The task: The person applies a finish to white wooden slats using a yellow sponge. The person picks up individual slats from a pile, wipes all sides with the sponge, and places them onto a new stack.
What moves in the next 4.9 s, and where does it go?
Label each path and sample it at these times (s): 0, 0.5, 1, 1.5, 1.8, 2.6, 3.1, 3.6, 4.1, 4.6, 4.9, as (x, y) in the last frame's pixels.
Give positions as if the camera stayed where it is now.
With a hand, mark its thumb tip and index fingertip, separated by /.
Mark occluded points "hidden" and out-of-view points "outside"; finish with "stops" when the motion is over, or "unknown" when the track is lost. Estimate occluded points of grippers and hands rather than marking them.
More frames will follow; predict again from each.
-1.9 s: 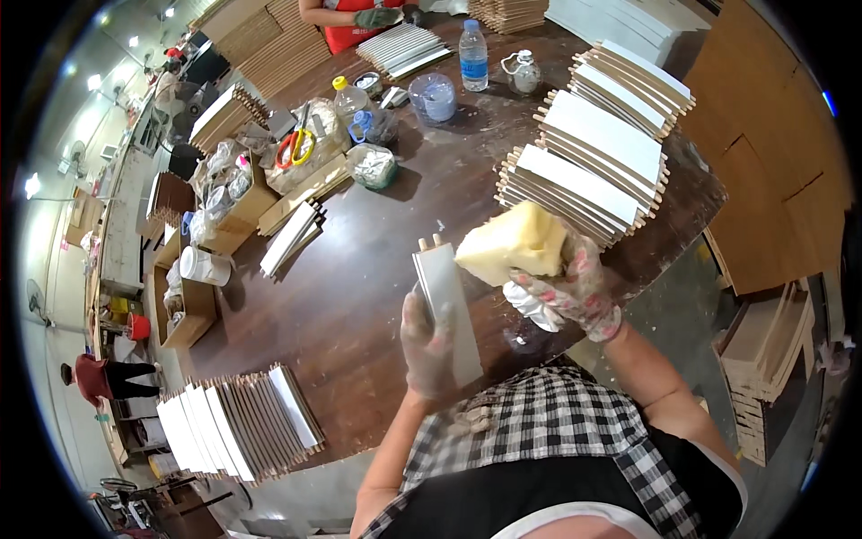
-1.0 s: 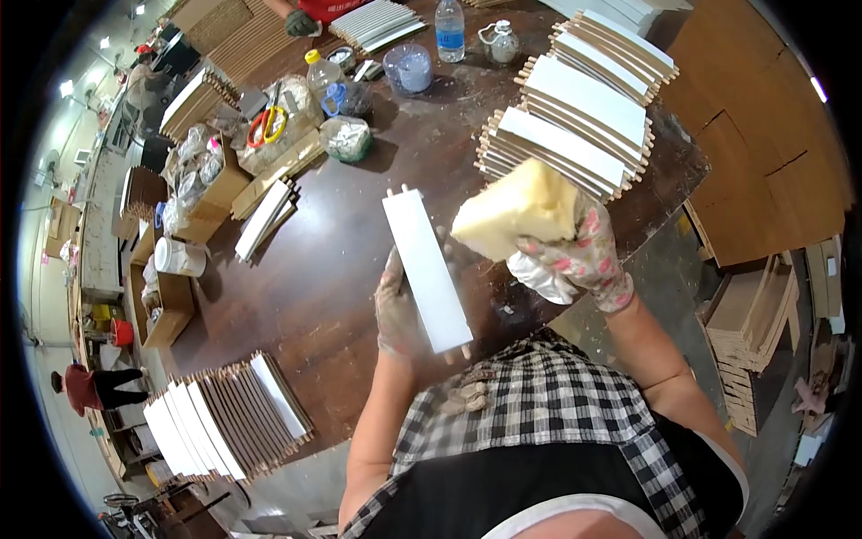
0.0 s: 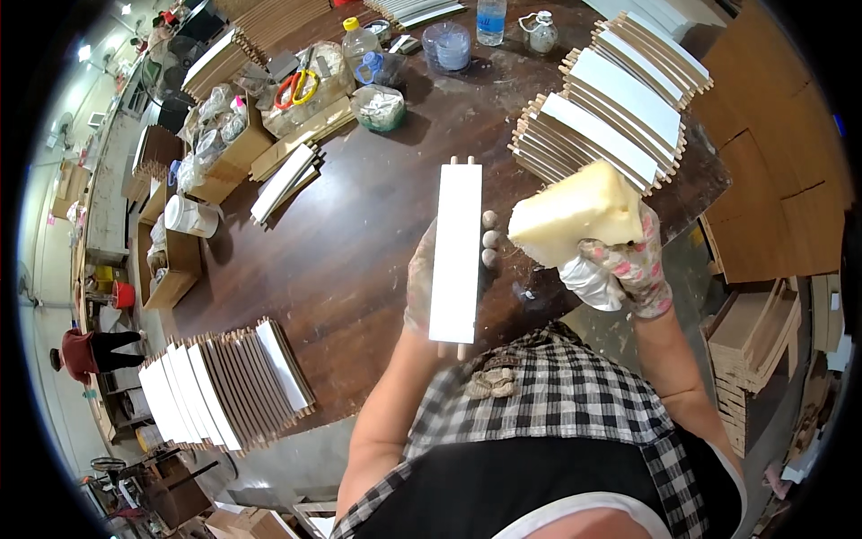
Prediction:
yellow sponge: (575, 214) (585, 230) (557, 289) (540, 258) (534, 138) (515, 314) (522, 315) (524, 295) (596, 214) (588, 234) (543, 262)
white cloth rag: (590, 283) (598, 296) (584, 260) (568, 225) (557, 204) hidden hidden hidden (599, 287) (594, 303) (566, 318)
white wooden slat: (457, 252) (452, 262) (451, 261) (462, 259) (483, 273) (425, 227) (426, 225) (422, 227) (409, 235) (419, 228) (440, 237)
left hand: (445, 223)/(483, 215) (427, 219)/(444, 221) (410, 216)/(446, 207) (422, 215)/(449, 206) (446, 227)/(486, 218) (390, 208)/(429, 195) (391, 205)/(426, 192) (383, 209)/(414, 192) (368, 210)/(409, 180) (370, 205)/(412, 169) (396, 199)/(440, 177)
right hand: (581, 242)/(587, 198) (613, 264)/(594, 214) (568, 323)/(565, 257) (565, 283)/(542, 234) (541, 172)/(541, 130) (530, 338)/(520, 279) (529, 345)/(525, 279) (524, 325)/(527, 261) (601, 250)/(608, 210) (615, 251)/(592, 225) (609, 268)/(548, 238)

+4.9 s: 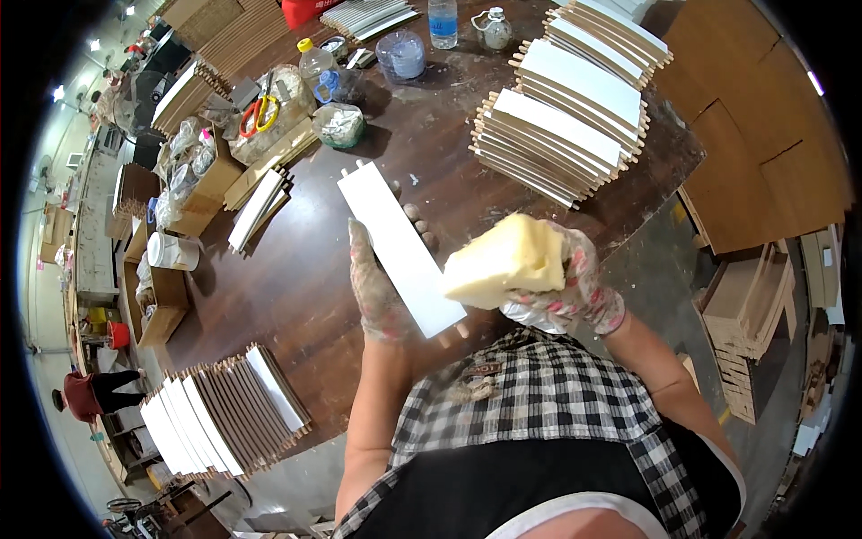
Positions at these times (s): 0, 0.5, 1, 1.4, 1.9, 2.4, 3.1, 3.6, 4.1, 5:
yellow sponge: (505, 261) (510, 270) (535, 241) (496, 363) (467, 351) (497, 324) (464, 158) (511, 189) (538, 218) (506, 286)
white cloth rag: (535, 315) (547, 310) (560, 305) hidden hidden hidden (485, 264) (548, 269) (560, 286) (543, 247)
white wooden slat: (401, 249) (399, 256) (390, 270) (349, 264) (319, 255) (323, 258) (419, 285) (362, 236) (416, 279) (431, 260)
left hand: (353, 217)/(396, 189) (353, 220)/(396, 191) (349, 222)/(394, 196) (305, 239)/(339, 203) (284, 247)/(307, 198) (287, 239)/(312, 197) (375, 225)/(409, 192) (362, 245)/(346, 211) (395, 295)/(399, 271) (423, 261)/(403, 221)
right hand: (571, 261)/(509, 236) (516, 303)/(516, 242) (552, 289)/(544, 223) (518, 385)/(495, 333) (485, 381)/(472, 328) (520, 359)/(516, 285) (551, 212)/(494, 172) (541, 215)/(524, 158) (558, 244)/(552, 207) (538, 305)/(513, 243)

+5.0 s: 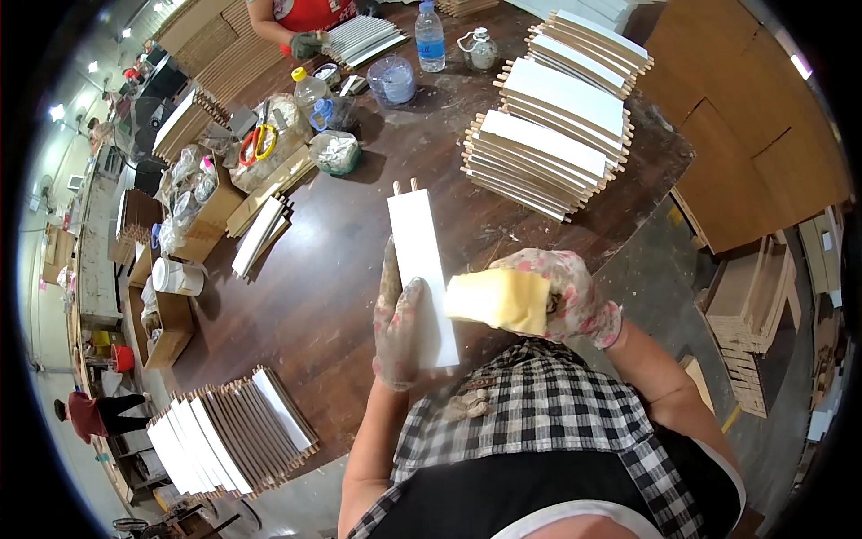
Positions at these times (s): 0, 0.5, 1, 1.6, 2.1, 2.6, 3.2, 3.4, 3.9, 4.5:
yellow sponge: (498, 299) (495, 176) (474, 271) (501, 264) (461, 280) (475, 282) (605, 258) (615, 251) (515, 249) (456, 192)
white cloth rag: (533, 260) (521, 238) (525, 274) (528, 314) (498, 323) (511, 326) (610, 312) (619, 306) (542, 292) (491, 241)
white wooden slat: (423, 278) (425, 295) (395, 263) (351, 279) (256, 393) (279, 416) stops
white wooden slat: (545, 141) (545, 141) (545, 141) (545, 141) (545, 141) (545, 141) (551, 153) (532, 149) (430, 279) (411, 292)
left hand: (419, 280)/(400, 242) (422, 301)/(400, 253) (388, 261)/(381, 229) (360, 278)/(360, 256) (292, 394)/(251, 395) (284, 394)/(258, 387) (527, 165)/(557, 132) (524, 184)/(520, 133) (400, 263)/(430, 255) (385, 275)/(413, 271)
right hand: (530, 316)/(503, 258) (500, 206)/(505, 162) (486, 301)/(476, 235) (524, 270)/(511, 250) (478, 293)/(467, 259) (515, 278)/(480, 258) (618, 285)/(609, 249) (618, 282)/(620, 243) (544, 282)/(527, 217) (470, 219)/(465, 171)

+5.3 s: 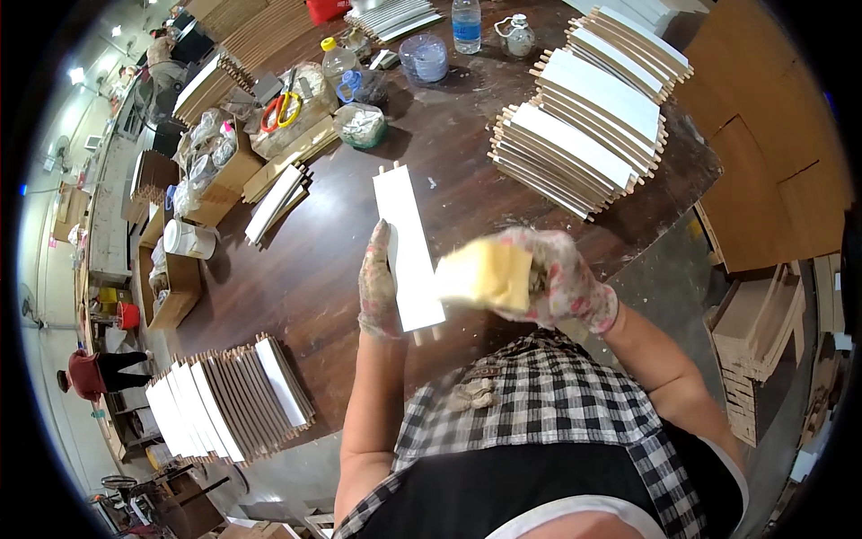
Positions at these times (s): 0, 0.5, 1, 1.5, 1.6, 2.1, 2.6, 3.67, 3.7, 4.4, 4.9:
yellow sponge: (483, 275) (498, 309) (484, 275) (483, 221) (484, 212) (471, 240) (491, 302) (498, 95) (497, 88) (578, 177) (557, 200)
white cloth rag: hidden hidden hidden hidden hidden hidden hidden (491, 168) (489, 164) (566, 255) (554, 271)
white wooden slat: (408, 248) (401, 244) (408, 252) (422, 256) (424, 261) (418, 255) (411, 251) (460, 261) (460, 259) (420, 230) (413, 275)
left hand: (382, 225)/(413, 224) (369, 223)/(398, 220) (380, 228)/(409, 227) (406, 241)/(421, 228) (410, 245)/(423, 227) (400, 240)/(397, 214) (394, 235)/(384, 212) (422, 239)/(456, 225) (427, 237)/(462, 225) (404, 227)/(401, 204) (398, 294)/(407, 274)
right hand: (505, 315)/(490, 245) (521, 344)/(500, 277) (501, 304)/(486, 248) (486, 257)/(494, 186) (493, 254)/(507, 178) (487, 278)/(480, 209) (512, 329)/(487, 269) (462, 161)/(473, 109) (475, 143)/(487, 91) (585, 203)/(585, 176) (575, 226)/(562, 205)

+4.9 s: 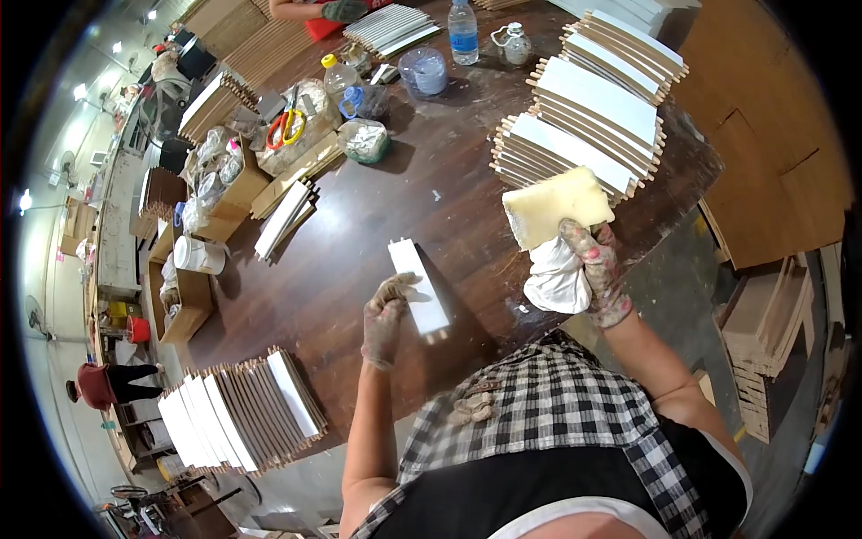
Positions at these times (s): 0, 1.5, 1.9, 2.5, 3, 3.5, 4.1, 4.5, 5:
yellow sponge: (556, 208) (499, 192) (492, 298) (419, 257) (469, 183) (498, 180) (480, 167) (500, 286) (503, 288)
white cloth rag: (556, 278) (521, 251) (492, 279) (451, 316) (487, 250) (501, 264) (501, 252) (530, 340) hidden
white wooden slat: (419, 287) (436, 263) (413, 246) (440, 206) (478, 288) (479, 307) (407, 252) (384, 273) (374, 276)
left hand: (405, 306)/(413, 286) (430, 276)/(432, 249) (398, 244)/(408, 224) (420, 257)/(442, 235) (450, 265)/(477, 256) (459, 286)/(472, 265) (399, 253)/(400, 232) (362, 251)/(393, 247) (360, 244)/(396, 244)
right hand: (574, 233)/(561, 212) (529, 202)/(505, 192) (522, 334)/(499, 269) (443, 282)/(449, 221) (472, 221)/(486, 163) (524, 212)/(502, 195) (527, 184)/(481, 171) (521, 332)/(502, 253) (517, 329)/(509, 251)

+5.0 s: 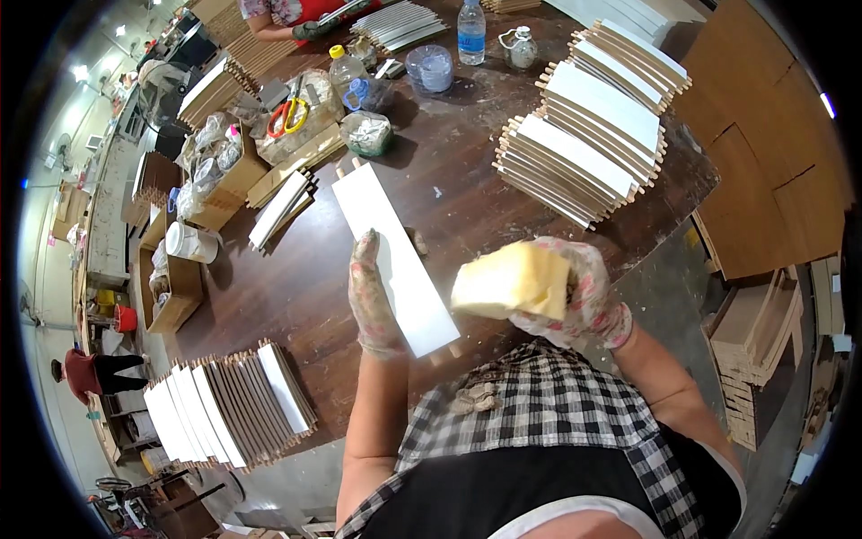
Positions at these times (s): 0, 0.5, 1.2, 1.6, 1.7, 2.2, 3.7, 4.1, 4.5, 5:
yellow sponge: (512, 282) (501, 294) (477, 330) (412, 169) (384, 173) (550, 185) (636, 242) (663, 252) (605, 265) (516, 200)
white cloth rag: hidden hidden hidden (442, 255) (405, 239) (557, 271) (628, 304) (648, 305) (626, 303) (542, 263)
white wooden slat: (396, 259) (405, 266) (391, 285) (430, 277) (434, 277) (370, 264) (281, 391) stops
white wooden slat: (578, 154) (578, 154) (578, 154) (578, 154) (578, 154) (578, 154) (578, 154) (576, 164) (522, 264) (457, 298)
left hand: (367, 232)/(401, 235) (380, 237)/(404, 215) (357, 257)/(387, 245) (385, 242)/(427, 223) (396, 236)/(431, 217) (341, 243)/(381, 238) (555, 195)/(574, 154) (561, 187)/(565, 161) (515, 254)/(510, 242) (446, 285)/(452, 274)
right hand: (523, 323)/(520, 245) (517, 320)/(518, 256) (500, 340)/(468, 295) (413, 222)/(419, 162) (391, 219)/(398, 158) (555, 252)/(568, 221) (653, 275)/(648, 245) (671, 271)/(662, 256) (610, 298)/(618, 239) (547, 217)/(524, 191)

